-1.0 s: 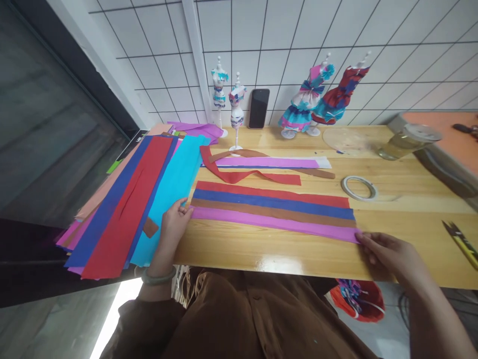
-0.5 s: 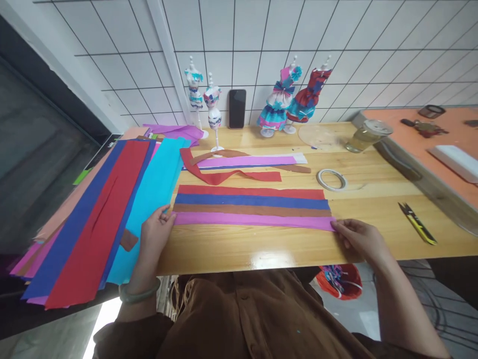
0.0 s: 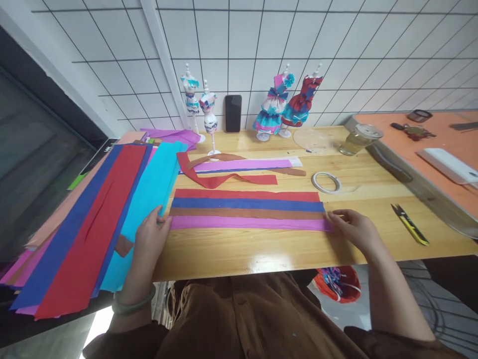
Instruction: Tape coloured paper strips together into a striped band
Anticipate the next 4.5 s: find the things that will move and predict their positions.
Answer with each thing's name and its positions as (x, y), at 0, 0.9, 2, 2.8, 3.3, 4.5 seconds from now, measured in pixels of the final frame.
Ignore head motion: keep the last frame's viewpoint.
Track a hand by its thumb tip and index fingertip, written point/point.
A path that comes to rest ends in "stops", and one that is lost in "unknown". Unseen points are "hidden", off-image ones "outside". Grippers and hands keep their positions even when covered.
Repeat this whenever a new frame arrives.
left hand: (170, 217)/(162, 205) (220, 235)/(215, 213) stops
right hand: (329, 216)/(331, 218) (320, 197)/(319, 188) (295, 224)/(288, 216) (294, 226)/(288, 216) (294, 225)/(289, 215) (315, 211)/(310, 206)

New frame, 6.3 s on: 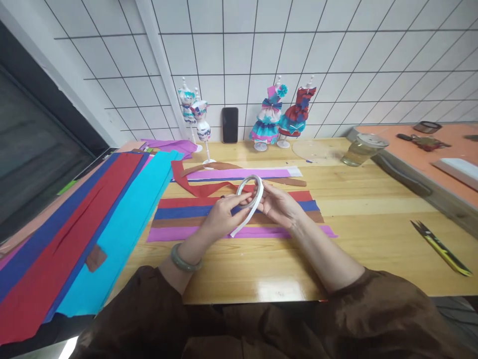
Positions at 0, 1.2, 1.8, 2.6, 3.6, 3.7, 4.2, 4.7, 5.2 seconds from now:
white tape roll: (250, 193) (218, 181) (215, 182) (222, 183) (240, 188) (238, 188) (224, 192) (211, 184) (202, 184)
left hand: (250, 209)/(255, 195) (229, 195)/(232, 187) (226, 192)/(229, 184) (231, 196)/(234, 188) (243, 209)/(252, 200) (242, 210)/(252, 196) (237, 197)/(241, 192) (216, 184)/(222, 181) (203, 179)/(208, 174)
right hand: (261, 182)/(257, 183) (247, 201)/(243, 206) (255, 197)/(248, 193) (306, 165)/(279, 175) (254, 192)/(251, 194) (251, 195)/(248, 195) (237, 216)/(233, 203) (238, 208)/(233, 208) (234, 216)/(236, 226)

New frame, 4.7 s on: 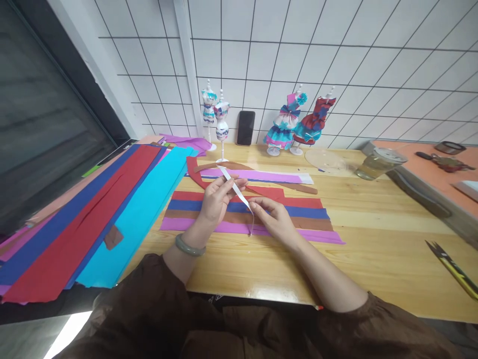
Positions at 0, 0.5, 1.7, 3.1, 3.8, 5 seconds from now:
white tape roll: (228, 179) (220, 178) (206, 173) (198, 171) (191, 171) (191, 171)
left hand: (234, 180)/(238, 177) (222, 174)/(226, 170) (212, 170)/(213, 166) (209, 171)/(206, 166) (202, 167)/(200, 164) (202, 167)/(198, 162)
right hand: (252, 205)/(246, 205) (248, 212)/(247, 222) (248, 216)/(251, 219) (250, 218)/(245, 206) (249, 221)/(246, 211) (257, 210)/(256, 214)

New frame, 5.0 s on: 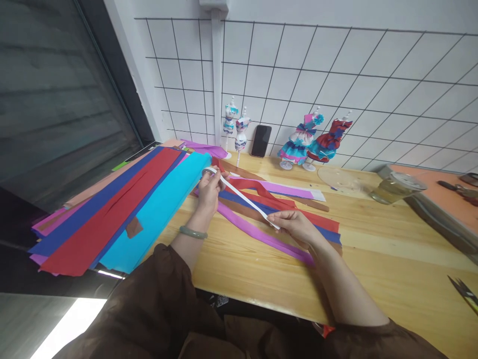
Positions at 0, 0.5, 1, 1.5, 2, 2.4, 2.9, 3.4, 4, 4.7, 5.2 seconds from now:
left hand: (222, 172)/(218, 168) (226, 174)/(219, 170) (236, 182)/(230, 183) (229, 182)/(223, 180) (226, 179)/(219, 175) (226, 178)/(218, 175) (223, 175)/(217, 173) (223, 172)/(218, 168) (219, 170)/(217, 168) (215, 169)/(217, 168) (212, 168)/(216, 167)
right hand: (270, 218)/(267, 222) (274, 212)/(270, 208) (293, 203)/(289, 199) (289, 214)/(287, 211) (286, 216)/(282, 211) (286, 215)/(282, 210) (285, 214)/(281, 211) (280, 215)/(280, 214) (277, 219)/(275, 217) (273, 226)/(270, 225) (271, 228)/(266, 220)

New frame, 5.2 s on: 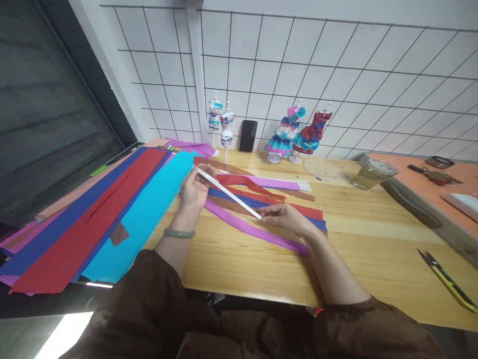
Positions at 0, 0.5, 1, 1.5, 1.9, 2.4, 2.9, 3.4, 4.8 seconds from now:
white tape roll: (204, 175) (217, 176) (235, 188) (252, 192) (286, 189) (295, 183) (294, 186) (300, 184) (332, 188)
magenta paper strip: (250, 230) (250, 230) (250, 230) (250, 230) (255, 226) (247, 232) (241, 243) stops
left hand: (197, 167)/(202, 165) (198, 165)/(207, 162) (222, 172)/(239, 176) (236, 181)/(250, 184) (252, 194)/(254, 198) (250, 212)/(248, 205) (253, 208)/(251, 202) (253, 205)/(250, 210) (280, 249)/(271, 250)
right hand: (261, 222)/(255, 215) (263, 207)/(259, 205) (253, 217)/(248, 204) (254, 212)/(251, 209) (296, 183)/(291, 186) (289, 189)/(285, 188) (300, 184)/(295, 185) (302, 183)/(298, 183) (319, 189)/(319, 187)

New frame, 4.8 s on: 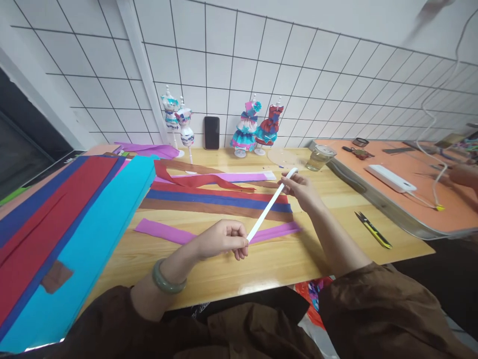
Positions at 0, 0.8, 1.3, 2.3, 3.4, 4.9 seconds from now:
white tape roll: (289, 177) (309, 189) (305, 183) (313, 185) (299, 173) (286, 171)
left hand: (253, 244)/(245, 247) (306, 256)/(302, 258) (315, 254)/(311, 255) (305, 248)/(312, 261) (301, 236)/(294, 237) (296, 234)/(301, 237)
right hand: (281, 178)/(281, 176) (297, 193)/(300, 198) (305, 189)/(305, 185) (306, 240)/(300, 248) (287, 178)/(290, 184) (298, 224)/(295, 230)

